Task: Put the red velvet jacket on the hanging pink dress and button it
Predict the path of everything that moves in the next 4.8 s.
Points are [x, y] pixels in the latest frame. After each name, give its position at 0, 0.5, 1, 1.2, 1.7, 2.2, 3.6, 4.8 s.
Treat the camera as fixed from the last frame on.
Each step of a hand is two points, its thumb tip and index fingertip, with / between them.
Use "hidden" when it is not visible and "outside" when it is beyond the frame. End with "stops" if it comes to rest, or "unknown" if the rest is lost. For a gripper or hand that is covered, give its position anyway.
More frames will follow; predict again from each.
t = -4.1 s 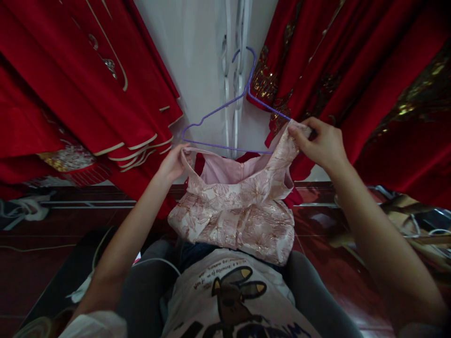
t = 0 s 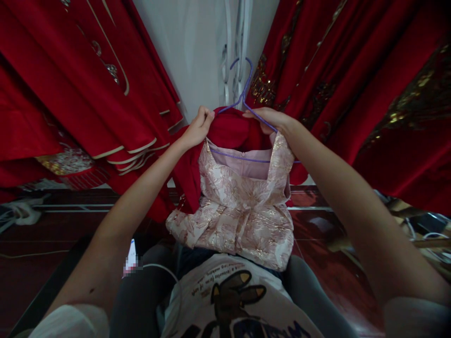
pink brocade dress: [241, 202] [236, 204] [236, 228] stops
red velvet jacket: [225, 133] [236, 131] [243, 132] [246, 135] [241, 134] [241, 134] [244, 158] [245, 159]
left hand: [214, 114]/[210, 118] [215, 114]/[212, 120] [221, 126]/[214, 124] [215, 140]/[209, 135] [200, 159]/[196, 154] [207, 167]/[206, 161] [236, 159]/[233, 155] [243, 159]/[241, 160]

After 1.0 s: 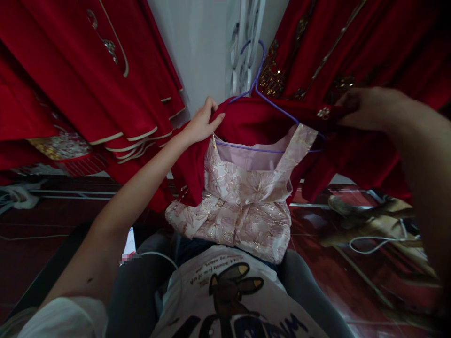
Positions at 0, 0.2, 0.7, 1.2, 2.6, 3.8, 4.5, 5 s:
red velvet jacket: [248, 125] [251, 128] [247, 126] [247, 127] [248, 151] stops
left hand: [226, 117]/[218, 115] [218, 132]/[213, 126] [202, 150]/[199, 145] [209, 160]/[209, 154] [240, 152]/[237, 148] [248, 153]/[245, 153] stops
right hand: [329, 122]/[333, 113] [323, 155]/[321, 136] [286, 156]/[297, 129] [291, 143]/[292, 125] [248, 160]/[255, 145] [253, 150]/[253, 140] stops

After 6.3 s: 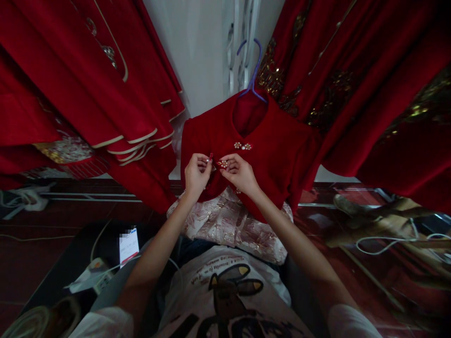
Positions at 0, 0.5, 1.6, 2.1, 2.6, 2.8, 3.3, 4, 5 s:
left hand: [211, 162]/[208, 160] [216, 164]/[214, 158] [215, 193]/[213, 192] [215, 194]/[214, 191] [217, 194]/[215, 189] [216, 195]/[216, 190] [204, 189]/[205, 181] [217, 194]/[216, 192] [213, 163]/[215, 162]
right hand: [221, 171]/[221, 162] [220, 161]/[217, 159] [232, 197]/[235, 192] [226, 199]/[231, 190] [219, 192]/[221, 189] [220, 191]/[219, 189] [226, 185]/[223, 186] [220, 193]/[223, 192] [232, 199]/[235, 195]

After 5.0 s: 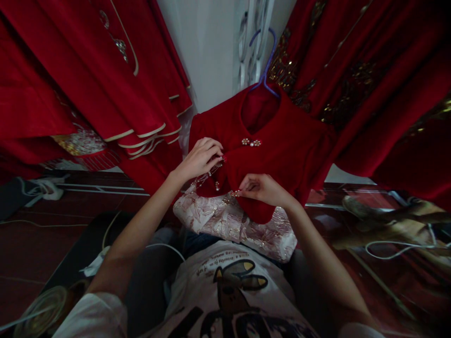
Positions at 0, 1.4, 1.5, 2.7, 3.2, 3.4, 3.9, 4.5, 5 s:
pink brocade dress: [233, 223] [233, 223] [233, 223] [247, 192] [247, 194] [247, 194] [242, 204] stops
red velvet jacket: [254, 158] [253, 160] [257, 163] [260, 115] [307, 212] stops
purple wire hanger: [263, 83] [263, 83] [263, 83] [263, 83] [266, 79] [266, 80] [265, 82] [253, 83] [251, 81]
left hand: [221, 158]/[222, 157] [244, 136]/[239, 139] [232, 132]/[229, 138] [225, 126]/[211, 114] [205, 112]/[205, 116] [194, 115]/[196, 119] [204, 152]/[203, 156] [238, 153]/[236, 154] [230, 150]/[230, 153]
right hand: [239, 195]/[242, 192] [254, 128]/[259, 114] [253, 134]/[271, 119] [308, 120]/[316, 117] [328, 124]/[324, 124] [341, 122]/[333, 120] [323, 163]/[318, 162] [339, 148]/[331, 148] [341, 159]/[336, 158]

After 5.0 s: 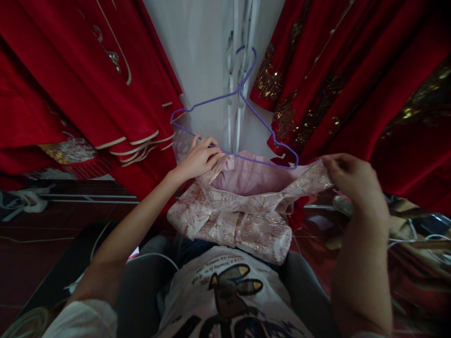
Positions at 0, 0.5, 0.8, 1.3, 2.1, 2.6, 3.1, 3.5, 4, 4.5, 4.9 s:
red velvet jacket: [296, 214] [296, 214] [296, 214] [296, 214] [296, 214] [186, 181] [177, 161] [182, 168] [211, 147] stops
purple wire hanger: [240, 91] [245, 91] [253, 91] [255, 90] [255, 88] [254, 88] [253, 88] [252, 88] [250, 90] [248, 93] [247, 96]
left hand: [222, 155]/[222, 158] [233, 160]/[233, 164] [248, 150]/[245, 157] [175, 136]/[178, 142] [199, 114]/[198, 120] [196, 175]/[192, 165] [188, 119]/[188, 123] [197, 117]/[193, 118] [226, 98]/[225, 104] [216, 115]/[216, 123] [214, 118]/[216, 124]
right hand: [324, 162]/[321, 161] [324, 135]/[319, 132] [297, 114]/[293, 113] [300, 113]/[297, 115] [294, 117]/[292, 121] unknown

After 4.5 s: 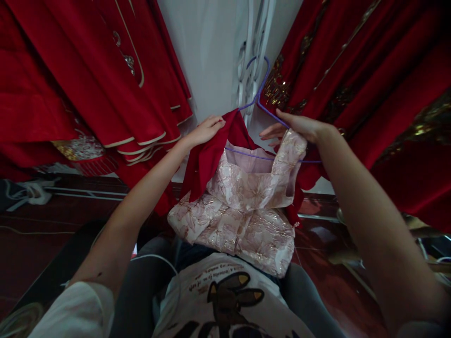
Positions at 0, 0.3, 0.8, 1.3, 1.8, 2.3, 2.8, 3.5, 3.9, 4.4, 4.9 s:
red velvet jacket: [215, 150] [216, 148] [217, 148] [236, 136] [242, 137] [246, 137] [247, 137] [256, 168] [251, 172] [247, 166] [247, 165]
left hand: [223, 121]/[223, 129] [222, 123]/[223, 130] [220, 123]/[222, 129] [222, 124]/[223, 130] [225, 125]/[225, 132] [225, 127]/[224, 134] [225, 129]/[225, 135] [225, 133]/[223, 136] [236, 135]/[232, 137] [257, 146]/[250, 150] [242, 165]/[235, 157]
right hand: [275, 110]/[266, 139] [264, 112]/[260, 145] [265, 112]/[269, 125] [271, 122]/[268, 123] [319, 132]/[315, 126] [321, 140]/[327, 132] [332, 137]/[341, 134] [260, 160]/[259, 158] [247, 163]/[250, 154] [251, 164]/[254, 155] [251, 166]/[253, 157]

